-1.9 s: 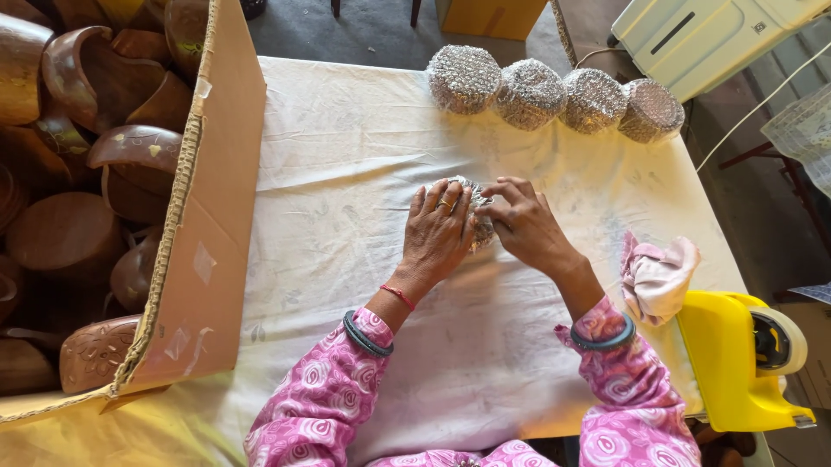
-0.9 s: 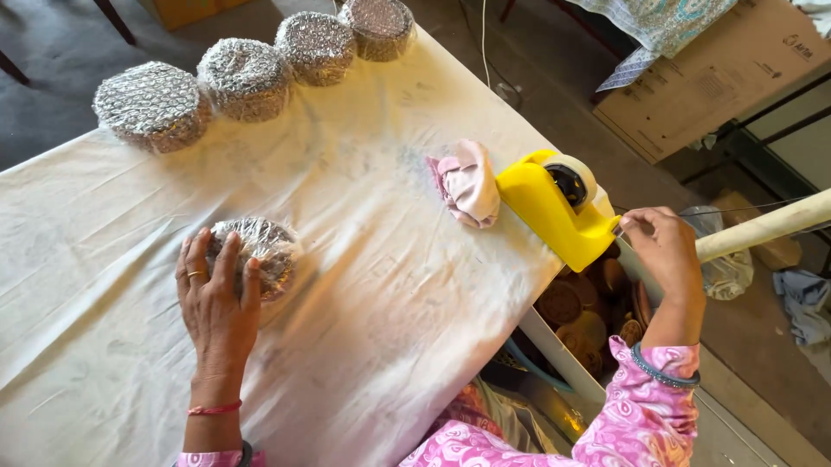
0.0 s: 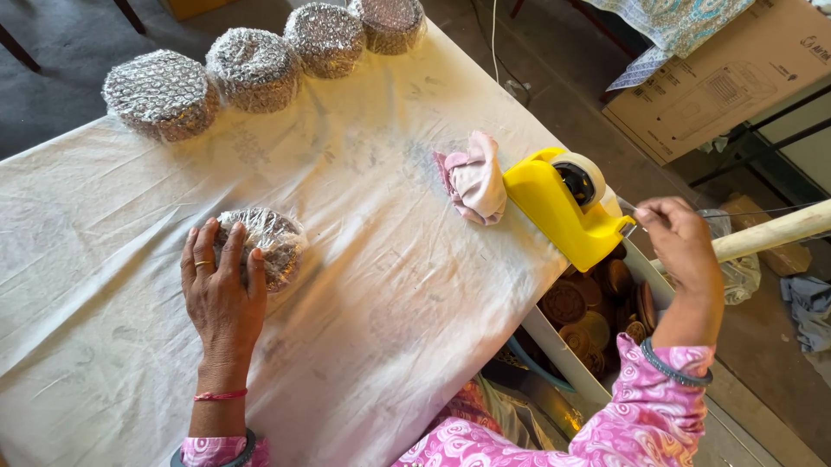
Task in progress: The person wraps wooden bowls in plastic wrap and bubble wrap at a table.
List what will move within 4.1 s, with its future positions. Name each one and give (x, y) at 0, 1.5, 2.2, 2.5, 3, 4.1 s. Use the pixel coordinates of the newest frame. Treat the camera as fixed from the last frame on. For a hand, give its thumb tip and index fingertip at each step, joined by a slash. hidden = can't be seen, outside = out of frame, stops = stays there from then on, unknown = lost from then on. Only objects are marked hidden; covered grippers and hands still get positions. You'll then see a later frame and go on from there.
bubble-wrapped wooden bowl: (258, 250) (273, 233) (272, 235) (275, 235) (266, 232) (264, 234)
left hand: (255, 250)/(238, 227) (275, 231)/(257, 206) (273, 233)/(255, 207) (272, 231)/(254, 206) (268, 231)/(248, 207) (266, 229)/(247, 203)
right hand: (640, 212)/(638, 210) (653, 233)/(651, 244) (562, 220)/(557, 227) (350, 225)/(351, 219) (308, 210)/(305, 210) (297, 213)/(303, 205)

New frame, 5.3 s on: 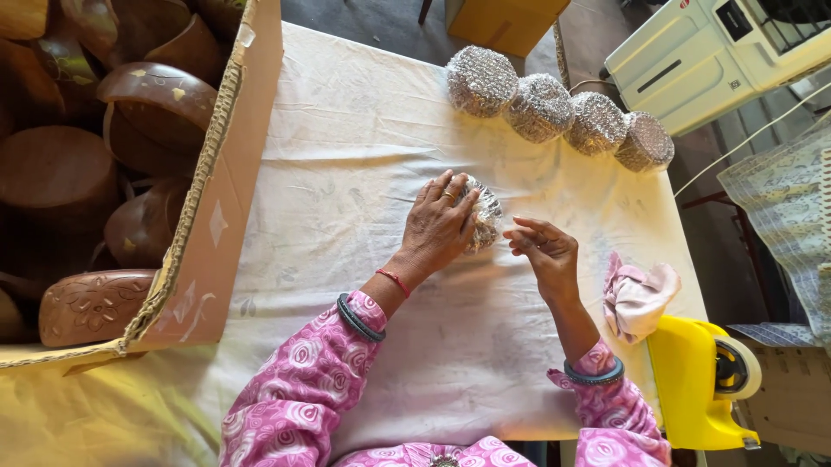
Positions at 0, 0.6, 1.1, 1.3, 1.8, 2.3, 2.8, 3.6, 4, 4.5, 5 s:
right hand: (517, 236)/(516, 218) (506, 227)/(519, 204) (517, 233)/(517, 210) (520, 234)/(516, 217) (512, 232)/(512, 230) (504, 221)/(504, 206) (516, 229)/(522, 228) (490, 217)/(481, 210) (495, 200)/(478, 185) (497, 208)/(505, 209) (504, 202)/(506, 205)

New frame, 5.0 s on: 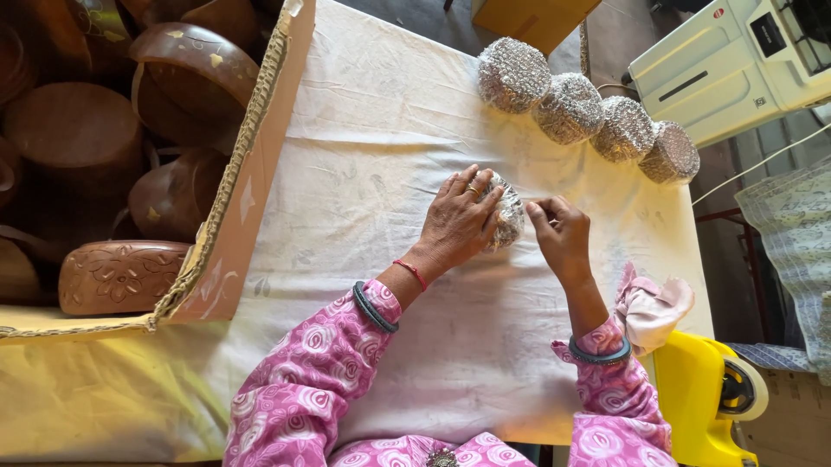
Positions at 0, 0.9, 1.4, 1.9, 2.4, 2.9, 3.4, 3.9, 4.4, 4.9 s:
left hand: (497, 211)/(497, 185) (497, 213)/(497, 185) (496, 212)/(497, 186) (497, 213)/(503, 188) (500, 213)/(501, 161) (475, 190)/(473, 156) (490, 225)/(491, 203) (495, 231)/(493, 212) (490, 240)/(493, 207) (493, 241)/(494, 203)
right hand: (529, 204)/(530, 207) (522, 209)/(526, 216) (505, 219)/(504, 212) (548, 230)/(546, 222) (505, 230)/(511, 192) (510, 232)/(492, 205) (512, 233)/(494, 205) (493, 230)/(494, 207) stops

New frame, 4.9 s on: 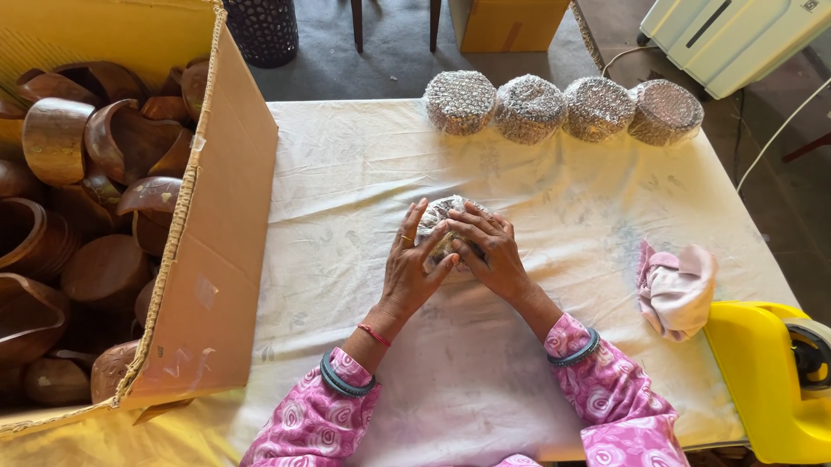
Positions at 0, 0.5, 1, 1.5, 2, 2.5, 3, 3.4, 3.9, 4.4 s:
left hand: (456, 257)/(446, 222) (454, 255)/(447, 225) (454, 256)/(446, 225) (452, 258)/(444, 230) (433, 266)/(430, 238) (437, 265)/(432, 237) (437, 264)/(433, 235) (445, 260)/(440, 232) (459, 254)/(449, 226) (460, 258)/(450, 222)
right hand: (455, 242)/(449, 221) (455, 242)/(467, 199) (454, 243)/(475, 190) (554, 288)/(556, 266) outside outside/(829, 408) outside outside (683, 387)/(690, 367) (468, 249)/(475, 242)

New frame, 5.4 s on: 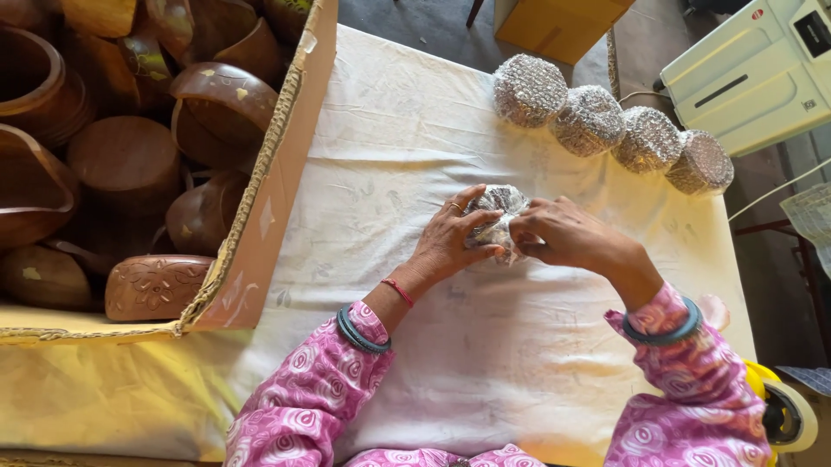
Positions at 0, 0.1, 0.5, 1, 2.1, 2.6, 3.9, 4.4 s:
right hand: (517, 252)/(524, 249) (523, 262)/(527, 258) (511, 277)/(511, 271) (508, 251)/(515, 247) (514, 245)/(517, 241) (518, 251)/(503, 225) (526, 256)/(507, 232) (532, 254)/(522, 228)

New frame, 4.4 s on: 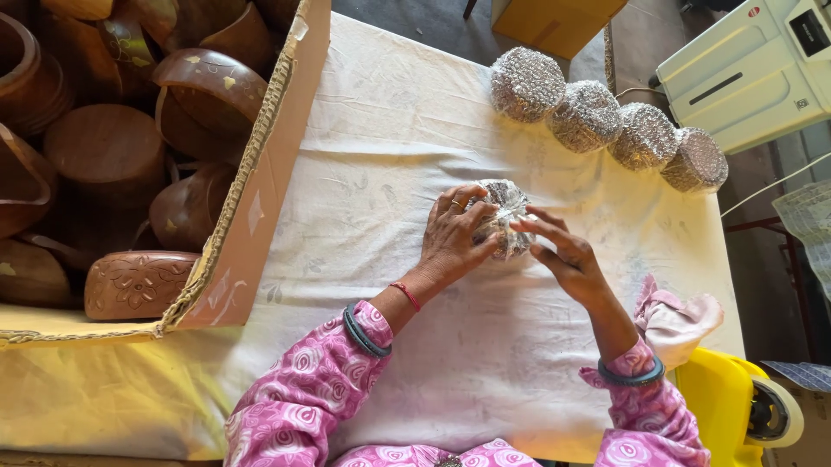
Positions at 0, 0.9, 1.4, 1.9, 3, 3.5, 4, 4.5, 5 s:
left hand: (495, 238)/(491, 210) (499, 236)/(486, 228) (498, 234)/(495, 226) (496, 235)/(496, 234) (496, 244)/(486, 241) (495, 235)/(487, 235) (493, 233)/(486, 231) (492, 232)/(486, 233) (499, 238)/(494, 234)
right hand: (528, 248)/(519, 223) (534, 257)/(509, 246) (536, 261)/(512, 244) (509, 268)/(500, 244) (504, 265)/(496, 249) (506, 270)/(501, 247) (504, 252)/(519, 220) (504, 240)/(517, 229) (527, 246)/(545, 238)

